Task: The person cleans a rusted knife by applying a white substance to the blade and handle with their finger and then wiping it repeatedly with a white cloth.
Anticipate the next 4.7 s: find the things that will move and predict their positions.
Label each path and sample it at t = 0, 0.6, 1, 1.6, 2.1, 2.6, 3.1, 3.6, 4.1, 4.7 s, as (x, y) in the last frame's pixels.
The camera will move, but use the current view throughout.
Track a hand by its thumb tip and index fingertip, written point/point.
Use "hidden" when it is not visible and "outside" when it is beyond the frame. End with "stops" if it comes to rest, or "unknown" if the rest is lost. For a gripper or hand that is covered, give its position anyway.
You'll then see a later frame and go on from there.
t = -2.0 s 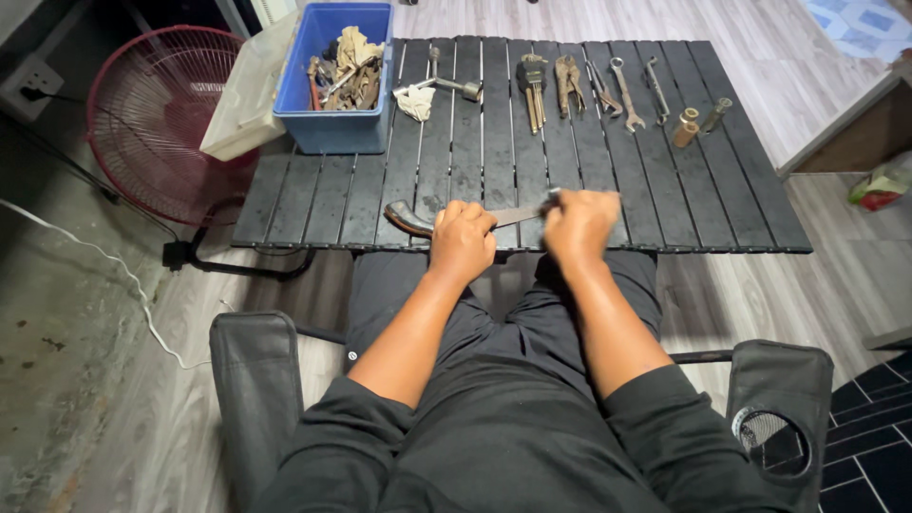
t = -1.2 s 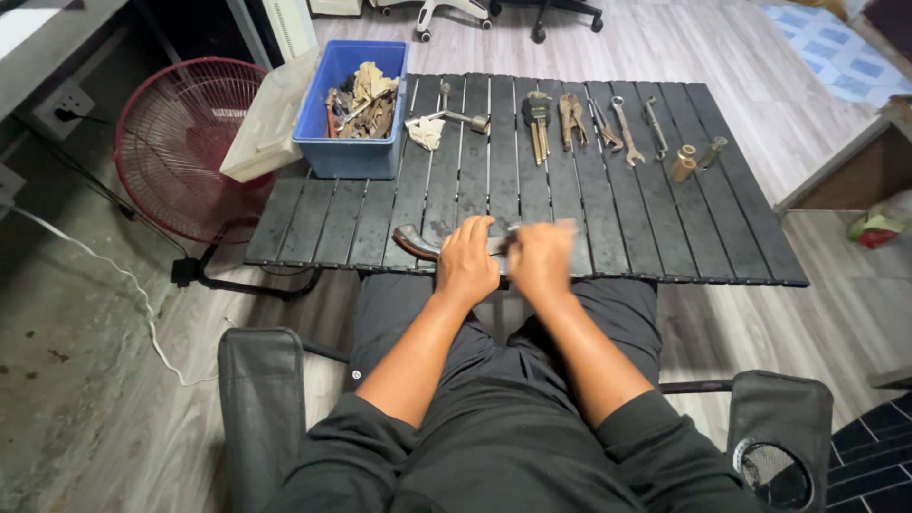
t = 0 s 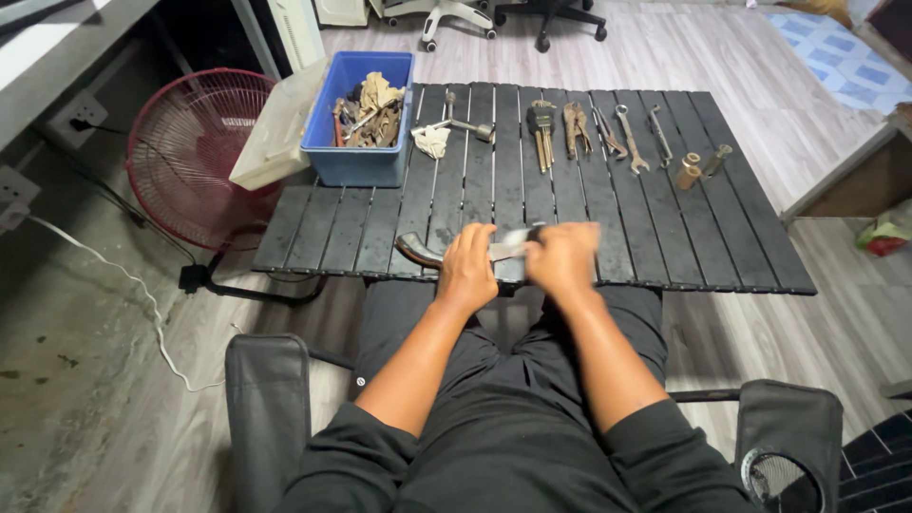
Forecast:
black-handled brush with white bristles: (527, 237) (542, 234) (532, 234) (522, 235) (541, 233) (505, 241) (521, 250) (517, 247) (493, 228) (500, 247)
left hand: (486, 258)/(492, 225) (490, 257)/(495, 228) (490, 258)/(494, 227) (492, 258)/(496, 234) (493, 259)/(494, 238) (498, 264)/(498, 233) (507, 256)/(514, 243) (514, 268)/(507, 251) (498, 248)/(485, 234) (493, 255)/(496, 239)
right hand: (530, 246)/(541, 244) (540, 242)/(545, 239) (530, 244)/(537, 242) (521, 243)/(534, 241) (545, 240)/(553, 242) (498, 254)/(508, 240) (518, 256)/(522, 244) (520, 258)/(521, 248) (519, 259)/(520, 249) (492, 259)/(500, 236)

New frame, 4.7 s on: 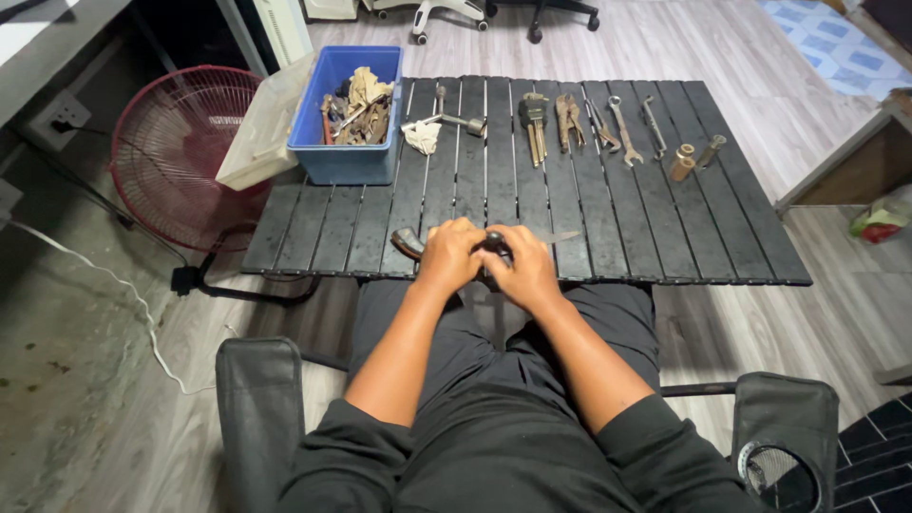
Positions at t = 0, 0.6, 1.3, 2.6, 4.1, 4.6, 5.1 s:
rusty saw-like knife with orange handle: (484, 247) (482, 248) (483, 249) (483, 244) (527, 210) (532, 212) (531, 191)
black-handled brush with white bristles: (493, 244) (486, 232) (508, 240) (513, 236) (584, 173) (625, 132) (535, 181)
left hand: (486, 252)/(488, 235) (480, 261)/(466, 246) (482, 261)/(466, 247) (482, 257)/(482, 243) (497, 223)/(497, 225) (503, 224)/(503, 226) (513, 228)/(503, 205)
right hand: (484, 256)/(493, 233) (484, 237)/(495, 232) (500, 243)/(517, 241) (513, 237)/(528, 232) (577, 179)/(593, 171) (610, 133)/(628, 136) (526, 191)/(547, 187)

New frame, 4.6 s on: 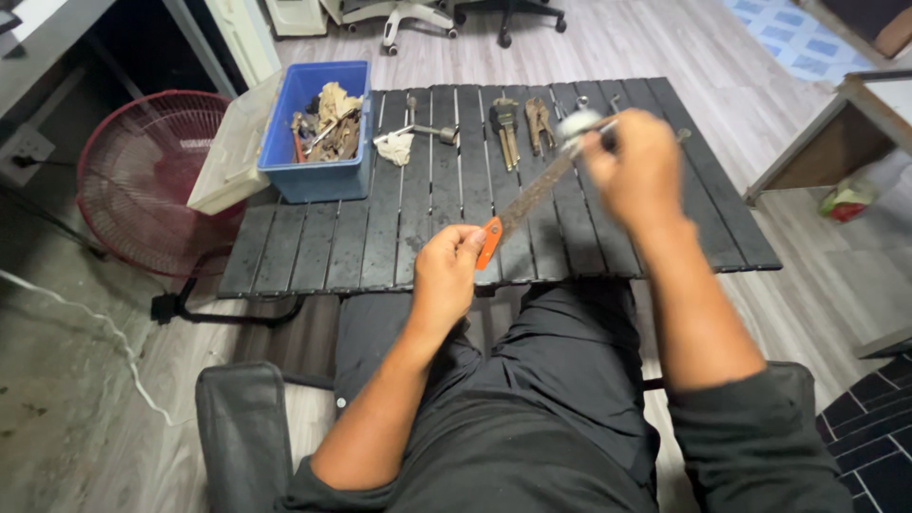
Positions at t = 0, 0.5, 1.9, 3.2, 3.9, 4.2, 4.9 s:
rusty saw-like knife with orange handle: (509, 218) (503, 198) (478, 159) (478, 181) (451, 175) (435, 167) (429, 212)
black-handled brush with white bristles: (596, 131) (508, 187) (480, 221) (506, 158) (488, 215) (483, 245) (476, 245)
left hand: (480, 232)/(480, 233) (491, 235)/(479, 213) (435, 207)/(465, 188) (442, 198)/(473, 199) (432, 197)/(461, 189) (438, 197)/(452, 191) (439, 210)/(457, 222)
right hand: (581, 133)/(599, 135) (499, 198)/(521, 192) (474, 239)/(487, 223) (493, 165)/(509, 155) (479, 230)/(482, 214) (470, 256)/(471, 249) (468, 256)/(469, 246)

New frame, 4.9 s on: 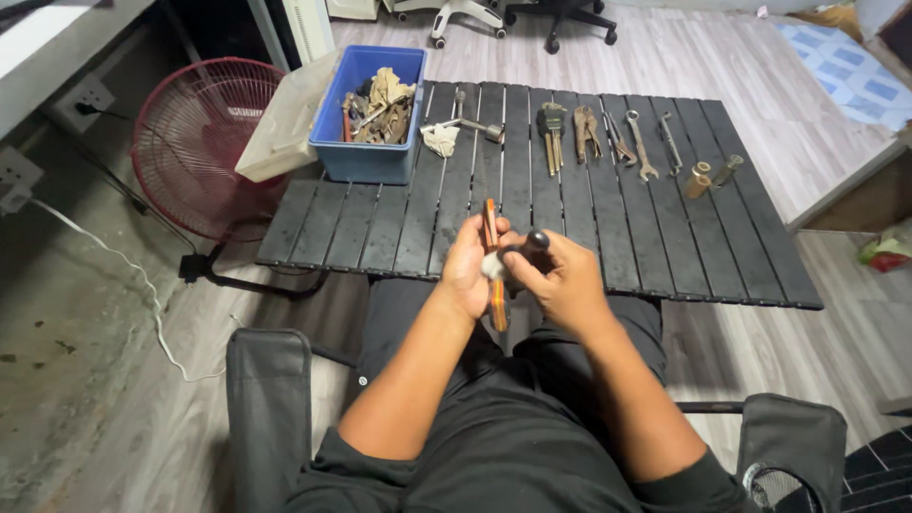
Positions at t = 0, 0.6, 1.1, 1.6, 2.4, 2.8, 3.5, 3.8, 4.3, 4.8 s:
rusty saw-like knife with orange handle: (490, 214) (440, 200) (419, 223) (458, 229) (515, 273) (514, 283) (507, 288) (507, 288) (503, 236) (522, 254)
black-handled brush with white bristles: (520, 252) (477, 203) (464, 170) (506, 197) (582, 265) (611, 281) (650, 293) (647, 222) stops
white cloth: (440, 138) (440, 138) (440, 138) (440, 138) (440, 138) (440, 138) (449, 208) (530, 295) (533, 263) (584, 243)
left hand: (484, 212)/(501, 226) (448, 194)/(490, 198) (431, 217)/(495, 224) (453, 228)/(518, 243) (506, 298)/(497, 264) (503, 312)/(495, 278) (458, 238)/(453, 224) (516, 296)/(523, 282) (488, 255)/(472, 226) (469, 269)/(480, 247)
right hand: (512, 262)/(514, 252) (467, 210)/(478, 204) (464, 179)/(461, 171) (509, 217)/(509, 204) (602, 275)/(610, 252) (610, 296)/(628, 268) (646, 311)/(658, 280) (528, 299)/(549, 266) (571, 236)/(567, 236) (592, 234)/(618, 216)

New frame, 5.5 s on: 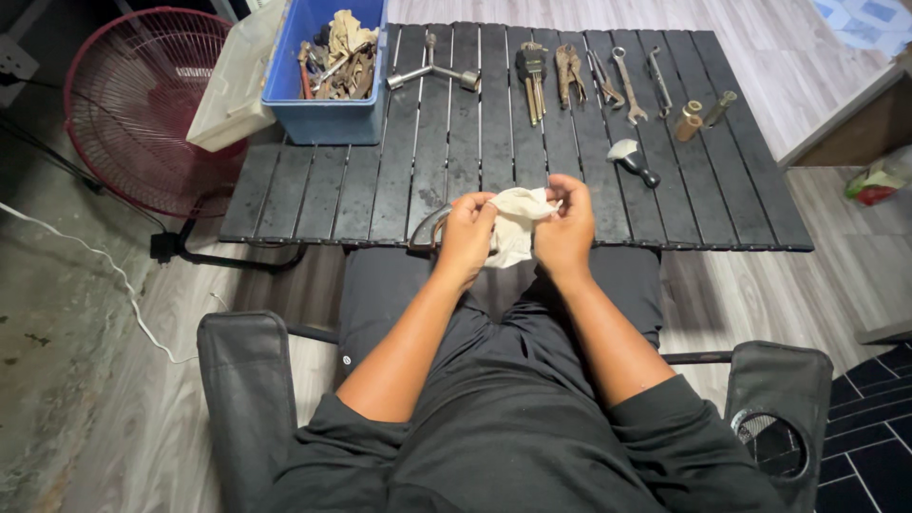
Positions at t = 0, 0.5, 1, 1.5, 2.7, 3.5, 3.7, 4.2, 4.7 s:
rusty saw-like knife with orange handle: (493, 218) (493, 218) (493, 218) (496, 205) stops
white cloth: (517, 221) (522, 211) (527, 211) (517, 192) (585, 183) (560, 184) (577, 182) (543, 188) (567, 188)
left hand: (492, 204)/(498, 200) (496, 214)/(480, 204) (504, 216)/(496, 203) (467, 227)/(474, 201) stops
right hand: (537, 203)/(553, 177) (529, 217)/(520, 203) (558, 188)/(525, 190) (495, 222)/(504, 194) (555, 207)/(561, 197) (545, 207)/(545, 192) (548, 208)/(555, 190) (527, 212)/(532, 205) (522, 207)/(541, 184)

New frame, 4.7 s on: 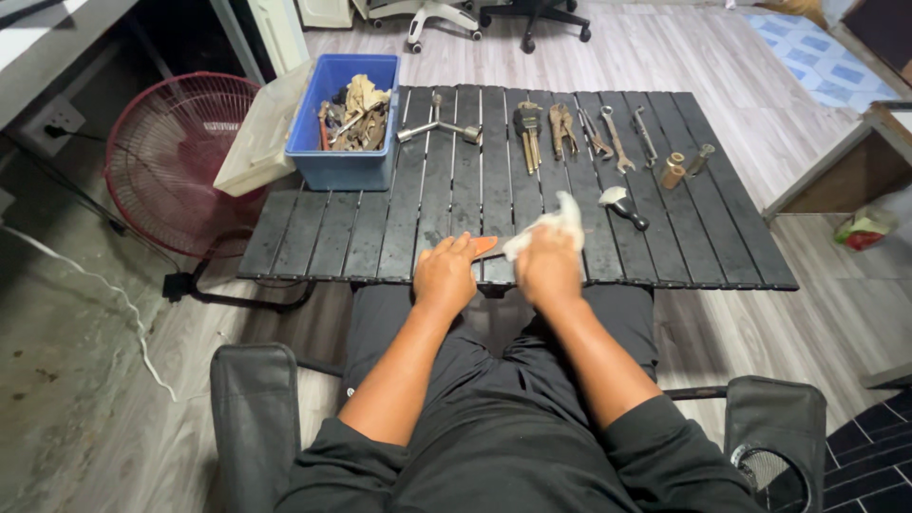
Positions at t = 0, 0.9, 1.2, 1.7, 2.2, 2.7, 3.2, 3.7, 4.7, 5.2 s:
white cloth: (553, 225) (559, 225) (553, 228) (538, 227) (565, 221) (531, 226) (577, 224) (539, 226) (551, 225) (570, 227)
right hand: (520, 247)/(537, 227) (529, 247)/(546, 230) (532, 247)/(546, 230) (515, 257)/(524, 244) (523, 248)/(539, 233) (507, 260)/(516, 238) (531, 246)/(547, 226) (506, 258)/(518, 238) (513, 259)/(529, 235) (522, 253)/(540, 231)

